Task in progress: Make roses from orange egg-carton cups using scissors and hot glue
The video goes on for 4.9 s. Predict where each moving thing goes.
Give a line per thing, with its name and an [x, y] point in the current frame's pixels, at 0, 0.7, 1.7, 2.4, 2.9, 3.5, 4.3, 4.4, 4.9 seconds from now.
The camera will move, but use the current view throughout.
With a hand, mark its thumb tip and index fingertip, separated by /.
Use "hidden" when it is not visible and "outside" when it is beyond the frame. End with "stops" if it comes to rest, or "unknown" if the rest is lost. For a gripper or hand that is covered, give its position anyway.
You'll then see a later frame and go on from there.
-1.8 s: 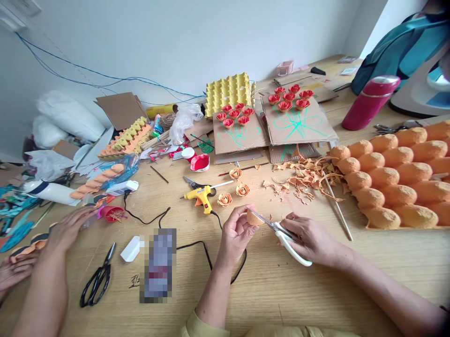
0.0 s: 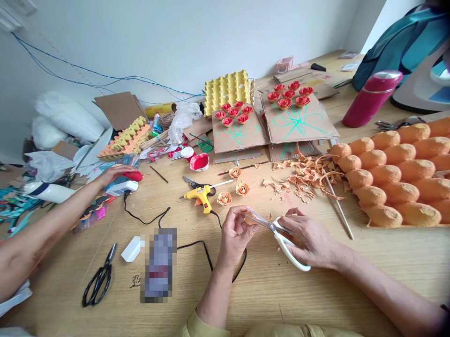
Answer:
white-handled scissors: [278, 232] [280, 234] [279, 231] [285, 219] [282, 221] [284, 209] [280, 215] [281, 213] [289, 207]
orange egg-carton cup: [250, 219] [250, 220] [254, 221] [252, 214] [252, 218] [268, 229] [270, 229] [272, 228] [267, 223]
left hand: [259, 227]/[249, 213] [258, 226]/[248, 212] [260, 226]/[251, 213] [250, 220]/[250, 202] [242, 214]/[252, 206] [260, 224]/[270, 219] [262, 223]/[262, 229] [255, 220]/[257, 227] [274, 232]/[265, 210]
right hand: [277, 243]/[291, 242] [278, 244]/[291, 246] [280, 241]/[291, 243] [281, 225]/[290, 233] [280, 229]/[291, 237] [276, 229]/[276, 223] [282, 223]/[287, 229] [283, 222]/[288, 228] [281, 219]/[286, 222]

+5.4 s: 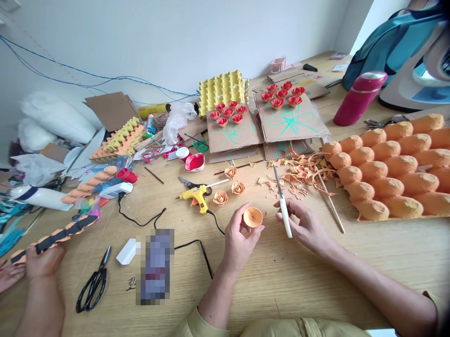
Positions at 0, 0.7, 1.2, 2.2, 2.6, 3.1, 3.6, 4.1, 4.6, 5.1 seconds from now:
white-handled scissors: [283, 203] [288, 238] [290, 211] [276, 221] [278, 225] [279, 228] [281, 228] [288, 205] [291, 206] [288, 212]
orange egg-carton cup: [252, 217] [232, 209] [242, 212] [244, 215] [250, 219] [252, 221] [253, 221] [251, 218] [250, 214] [249, 214]
left hand: [262, 225]/[250, 205] [242, 213]/[229, 199] [248, 217]/[238, 202] [256, 221]/[248, 207] [263, 227]/[257, 215] [265, 229]/[260, 220] [264, 229]/[258, 217] [262, 227]/[251, 207] [256, 223]/[250, 203] [256, 224]/[248, 201]
right hand: [275, 214]/[280, 218] [290, 238]/[299, 241] [293, 219]/[302, 221] [283, 230]/[281, 223] [283, 233]/[280, 224] [284, 236]/[281, 229] [285, 234]/[288, 234] [290, 212]/[293, 214] [287, 216]/[286, 220] [284, 219]/[284, 226]

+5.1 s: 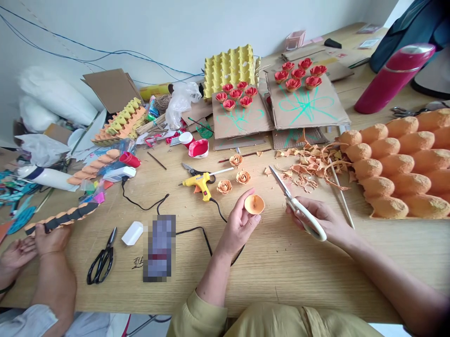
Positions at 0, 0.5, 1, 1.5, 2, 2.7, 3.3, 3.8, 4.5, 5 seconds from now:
white-handled scissors: [297, 205] [299, 202] [299, 201] [299, 201] [299, 202] [298, 201] [293, 215] [288, 229] stops
orange egg-carton cup: [254, 204] [254, 205] [255, 206] [255, 207] [254, 209] [254, 209] [261, 214] [259, 220] [260, 225] [259, 228]
left hand: [262, 216]/[253, 191] [257, 214]/[254, 190] [265, 217]/[256, 194] [258, 215]/[257, 197] [258, 220]/[255, 197] [257, 219]/[255, 199] [261, 214]/[263, 218] [254, 216]/[258, 219] [260, 221]/[261, 222] [259, 224]/[258, 226]
right hand: [292, 212]/[290, 218] [301, 205]/[293, 217] [302, 203]/[293, 215] [301, 206]/[292, 217] [300, 205]/[293, 216] [299, 205]/[292, 217] [287, 223]/[291, 228] [287, 243]/[286, 238] [285, 248]/[291, 239] [287, 246]/[300, 243]

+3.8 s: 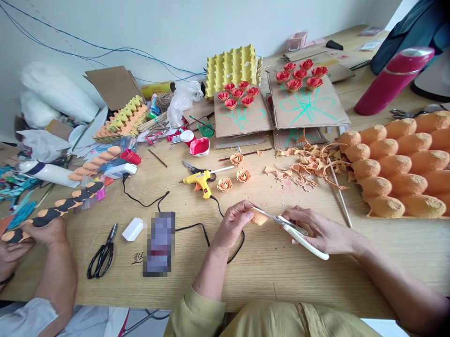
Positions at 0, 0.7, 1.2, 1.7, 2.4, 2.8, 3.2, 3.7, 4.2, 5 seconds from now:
white-handled scissors: [287, 227] [284, 228] [285, 229] [284, 228] [283, 227] [285, 228] [286, 228] [290, 217] [297, 206] [294, 197]
orange egg-carton cup: [259, 217] [260, 222] [259, 224] [258, 224] [257, 224] [256, 225] [258, 225] [258, 218] [263, 215] [269, 213]
left hand: [253, 213]/[257, 216] [260, 217]/[261, 219] [259, 221]/[257, 223] [260, 223]/[257, 225] [259, 225]/[256, 223] [262, 229]/[253, 225] [261, 229]/[252, 226] [254, 218]/[249, 221] [257, 217]/[253, 219] [275, 224]/[272, 221]
right hand: [285, 239]/[285, 235] [283, 244]/[289, 235] [286, 242]/[299, 240] [286, 240]/[298, 237] [287, 238]/[296, 236] [290, 238]/[302, 239] [289, 236]/[301, 241] [286, 227]/[295, 233] [300, 204]/[288, 221] [282, 222]/[283, 210]

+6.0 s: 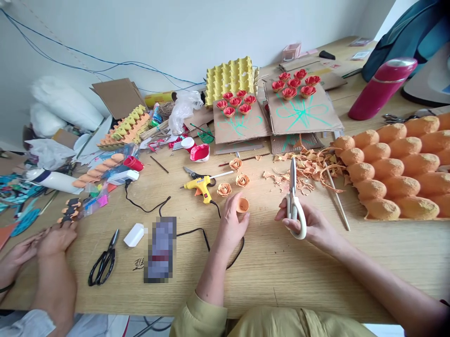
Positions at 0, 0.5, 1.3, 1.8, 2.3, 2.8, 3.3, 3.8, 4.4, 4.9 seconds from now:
white-handled scissors: [294, 199] [295, 198] [292, 203] [284, 233] stops
orange egg-carton cup: [242, 205] [241, 206] [244, 206] [252, 223] [256, 222] [257, 224] [257, 226] [256, 227] stops
left hand: [245, 213]/[243, 193] [242, 213]/[242, 193] [245, 212]/[244, 213] [247, 219]/[247, 217] [251, 219]/[251, 218] [251, 220]/[253, 218] [252, 222]/[253, 220] [249, 225]/[249, 223] [252, 228]/[254, 227] [259, 232]/[252, 221]
right hand: [282, 220]/[281, 211] [283, 218]/[282, 210] [285, 222]/[283, 216] [280, 248]/[284, 240] [277, 250]/[280, 238] [278, 251]/[287, 242] [278, 249]/[288, 243] [280, 249]/[288, 246] stops

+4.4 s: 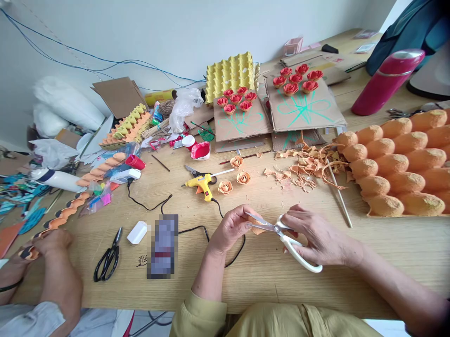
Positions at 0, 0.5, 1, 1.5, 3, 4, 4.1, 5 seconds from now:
white-handled scissors: [283, 233] [283, 232] [284, 234] [283, 233] [291, 209] [295, 217] [304, 203] [294, 220]
orange egg-carton cup: [258, 226] [259, 227] [249, 219] [250, 221] [242, 205] [234, 204] stops
left hand: [253, 225]/[255, 224] [259, 229]/[253, 218] [258, 231]/[251, 210] [260, 232]/[254, 209] [249, 216]/[242, 195] [269, 206]/[276, 195] [282, 214]/[289, 204] [236, 228]/[244, 228]
right hand: [281, 245]/[292, 242] [284, 243]/[292, 240] [285, 245]/[299, 245] [284, 244]/[299, 243] [285, 219]/[296, 224] [302, 207]/[289, 230] [308, 200]/[294, 219] [291, 223]/[308, 237]

